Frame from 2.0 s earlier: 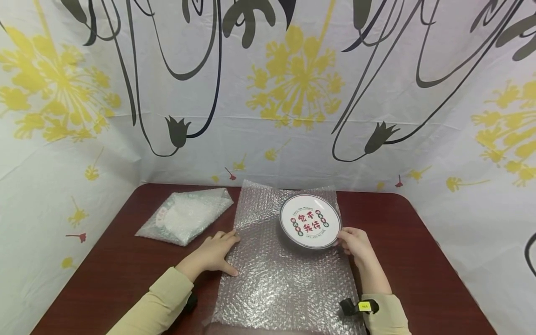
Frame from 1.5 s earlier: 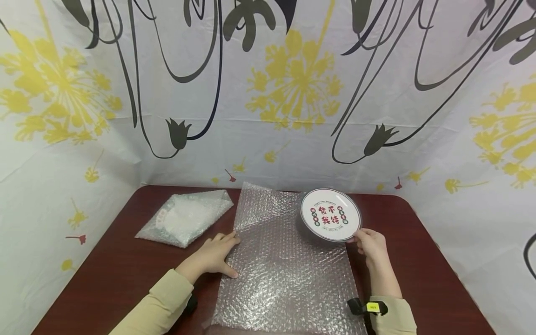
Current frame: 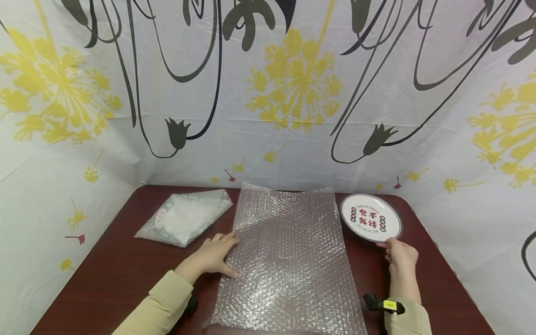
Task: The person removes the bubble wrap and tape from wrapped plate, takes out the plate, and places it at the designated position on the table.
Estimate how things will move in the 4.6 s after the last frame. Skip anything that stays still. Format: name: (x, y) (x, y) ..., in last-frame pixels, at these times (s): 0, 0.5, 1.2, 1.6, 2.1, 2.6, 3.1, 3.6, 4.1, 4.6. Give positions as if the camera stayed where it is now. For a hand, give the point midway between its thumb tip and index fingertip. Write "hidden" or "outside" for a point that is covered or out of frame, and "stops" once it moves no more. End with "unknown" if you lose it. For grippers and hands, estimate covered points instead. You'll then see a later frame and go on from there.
white plate with red Chinese characters: (370, 219) (378, 222) stops
right hand: (392, 243) (397, 245) (397, 246) (397, 247) (394, 246) (392, 249) (387, 252) (385, 247) (377, 228) (362, 210)

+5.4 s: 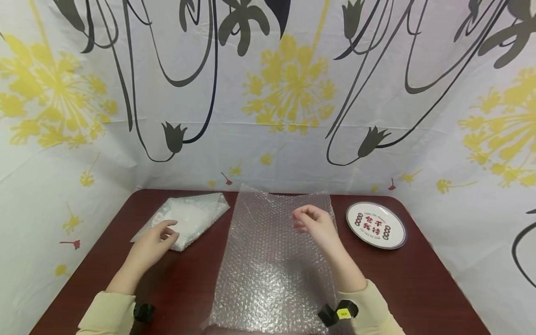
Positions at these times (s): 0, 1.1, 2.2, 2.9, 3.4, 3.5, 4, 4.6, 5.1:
left hand: (182, 228) (154, 223) (149, 214) (150, 213) (149, 213) (151, 213) (154, 218) (155, 221) (153, 228)
right hand: (299, 214) (252, 223) (228, 221) (219, 223) (215, 223) (214, 223) (212, 223) (210, 224) (208, 229)

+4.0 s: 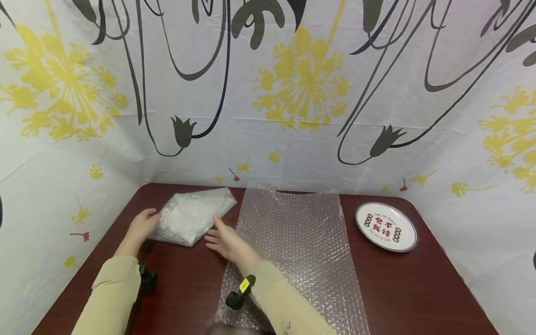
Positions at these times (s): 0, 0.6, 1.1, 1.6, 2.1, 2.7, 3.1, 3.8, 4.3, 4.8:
bubble-wrapped plate with teal rim: (188, 216) (188, 216) (188, 217) (187, 218) (185, 218) (187, 216) (188, 214) (197, 213) (206, 213) (215, 214)
left hand: (162, 212) (163, 215) (161, 222) (160, 224) (158, 224) (156, 220) (156, 217) (166, 217) (174, 217) (184, 217)
right hand: (220, 219) (217, 220) (215, 225) (214, 226) (213, 226) (212, 226) (215, 224) (228, 223) (238, 225) (249, 225)

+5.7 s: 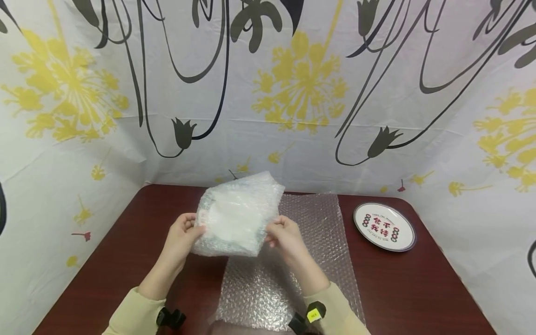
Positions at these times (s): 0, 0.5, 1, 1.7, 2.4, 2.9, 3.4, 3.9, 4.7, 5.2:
bubble-wrapped plate with teal rim: (238, 216) (251, 218) (267, 218) (282, 222) (291, 227) (292, 231) (291, 235) (290, 237) stops
left hand: (206, 222) (221, 225) (237, 226) (255, 229) (264, 233) (266, 237) (266, 242) (265, 245) (263, 247) (263, 249)
right hand: (273, 228) (288, 230) (304, 230) (321, 234) (328, 240) (328, 244) (325, 247) (323, 249) stops

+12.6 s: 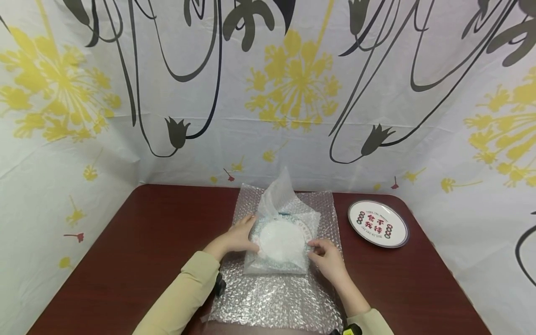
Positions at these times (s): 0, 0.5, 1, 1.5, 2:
left hand: (262, 232) (262, 232) (267, 242) stops
right hand: (314, 250) (312, 249) (307, 251) stops

